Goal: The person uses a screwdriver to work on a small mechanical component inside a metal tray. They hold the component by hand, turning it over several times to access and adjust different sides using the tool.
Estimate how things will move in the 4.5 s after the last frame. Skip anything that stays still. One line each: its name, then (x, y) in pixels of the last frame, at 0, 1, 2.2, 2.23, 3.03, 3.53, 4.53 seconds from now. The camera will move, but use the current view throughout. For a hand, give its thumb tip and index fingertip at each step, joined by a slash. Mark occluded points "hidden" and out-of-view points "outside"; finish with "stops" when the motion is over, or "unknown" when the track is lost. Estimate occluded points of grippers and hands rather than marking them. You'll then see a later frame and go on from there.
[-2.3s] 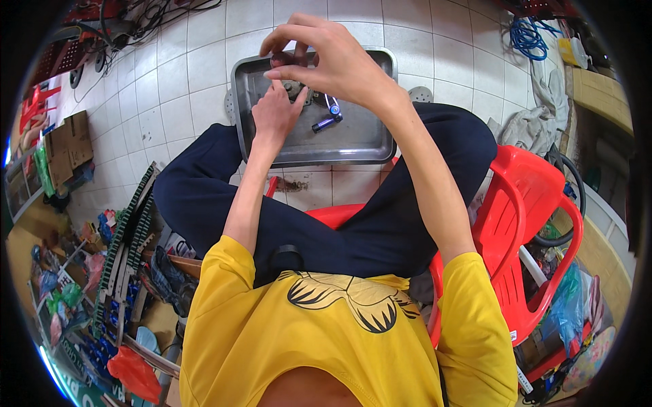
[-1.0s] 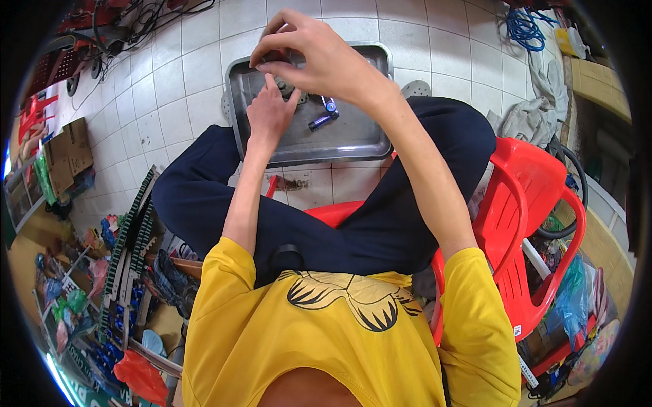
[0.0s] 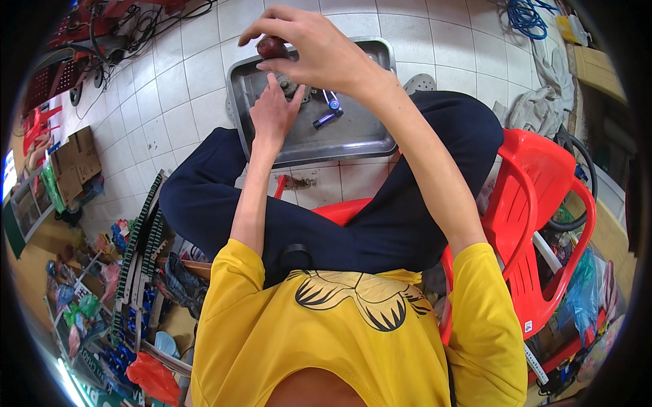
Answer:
screwdriver with dark red handle: (275, 51) (269, 58) (262, 55) (262, 53) (260, 55) stops
right hand: (252, 71)/(251, 51) (266, 68)/(251, 52) (255, 61)/(246, 47) (255, 62)/(247, 48) (254, 68)/(249, 48) stops

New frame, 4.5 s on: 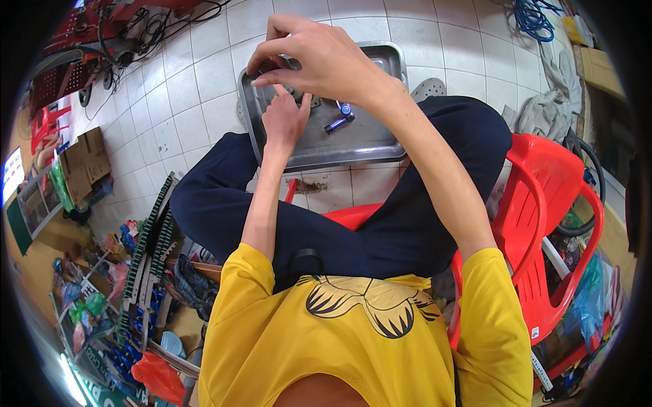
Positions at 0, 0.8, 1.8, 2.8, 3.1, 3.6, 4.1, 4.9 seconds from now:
screwdriver with dark red handle: (272, 65) (279, 61) (279, 64) (282, 53) (283, 56) (279, 48) (281, 54) (283, 60)
right hand: (265, 77)/(260, 63) (268, 68)/(263, 55) (275, 75)/(260, 60) (270, 60)/(260, 43) (263, 66)/(267, 45) (270, 58)/(268, 45) (271, 68)/(265, 47) (271, 70)/(262, 52)

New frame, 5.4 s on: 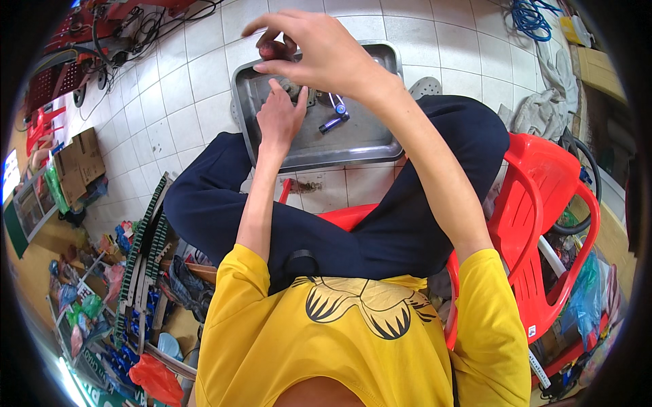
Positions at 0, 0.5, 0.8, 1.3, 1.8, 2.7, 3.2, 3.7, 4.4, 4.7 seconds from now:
screwdriver with dark red handle: (276, 53) (272, 52) (270, 54) (268, 55) (270, 58) (272, 55) (272, 67) (270, 54) (266, 58) (269, 61)
left hand: (306, 92)/(270, 81) (306, 90)/(276, 85) (306, 92)/(270, 82) (306, 91)/(273, 83) (306, 91)/(273, 83) (305, 92)/(275, 82) (302, 97)/(275, 82) (302, 91)/(269, 84) (306, 94)/(272, 81) (303, 95)/(289, 85)
right hand: (264, 68)/(258, 50) (257, 68)/(252, 46) (258, 66)/(254, 49) (262, 69)/(249, 56) (266, 68)/(254, 57) (265, 70)/(256, 52) (262, 82)/(251, 67) (256, 70)/(253, 47) (262, 70)/(253, 57) (255, 75)/(250, 61)

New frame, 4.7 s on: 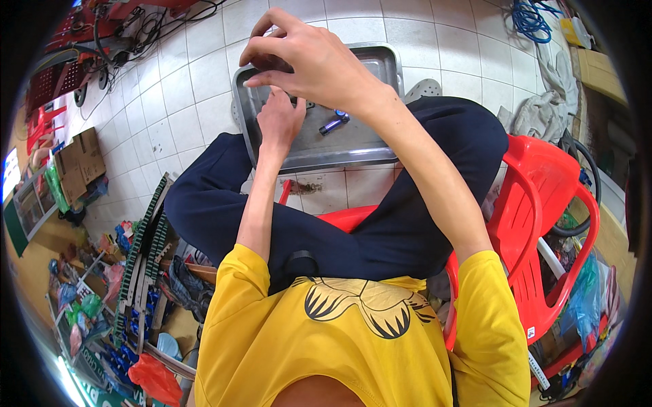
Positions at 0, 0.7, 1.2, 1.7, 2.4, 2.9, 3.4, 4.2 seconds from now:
screwdriver with dark red handle: (269, 63) (267, 59) (280, 52) (269, 53) (268, 63) (274, 46) (273, 46) (270, 50)
left hand: (303, 96)/(289, 86) (306, 97)/(271, 83) stops
right hand: (255, 77)/(250, 63) (257, 66)/(247, 54) (261, 63)/(255, 37) (261, 58)/(255, 47) (258, 69)/(245, 53) (275, 57)/(271, 36) (270, 58)/(267, 37) (262, 66)/(257, 48)

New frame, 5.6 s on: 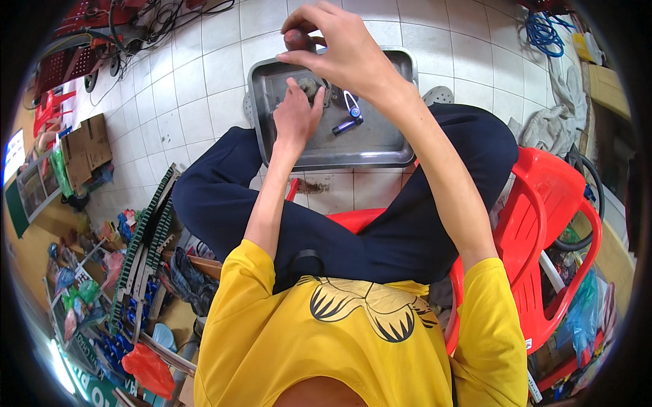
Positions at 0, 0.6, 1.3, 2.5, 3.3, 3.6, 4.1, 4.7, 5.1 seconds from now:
screwdriver with dark red handle: (302, 45) (292, 47) (295, 48) (289, 52) (298, 45) (296, 48) (300, 51) (318, 49) (318, 57)
right hand: (292, 52)/(287, 30) (282, 65)/(272, 44) (285, 60)/(278, 46) (286, 57)/(274, 40) (289, 51)/(279, 37) (289, 55)/(278, 44) (288, 59)/(276, 45) (292, 47)/(288, 32) (298, 46)/(302, 26)

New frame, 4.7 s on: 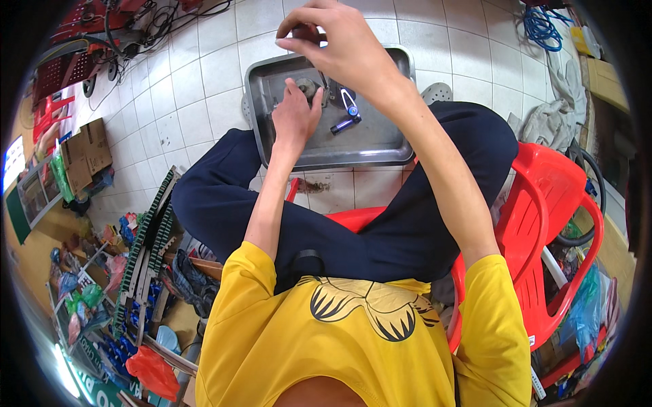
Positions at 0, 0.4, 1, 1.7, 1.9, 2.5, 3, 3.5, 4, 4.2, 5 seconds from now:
screwdriver with dark red handle: (313, 48) (312, 57) (319, 54) (302, 60) (306, 49) (310, 50) (315, 56) (323, 52) (327, 52) (326, 50) (321, 56)
right hand: (286, 47)/(282, 32) (293, 46)/(296, 26) (303, 33)/(302, 21) (278, 61)/(280, 42) (285, 54)/(283, 34) (292, 47)/(287, 33) (294, 36)/(293, 29) (311, 26)/(309, 21) (316, 26)/(316, 20) (315, 26)/(317, 18) (308, 33)/(313, 23)

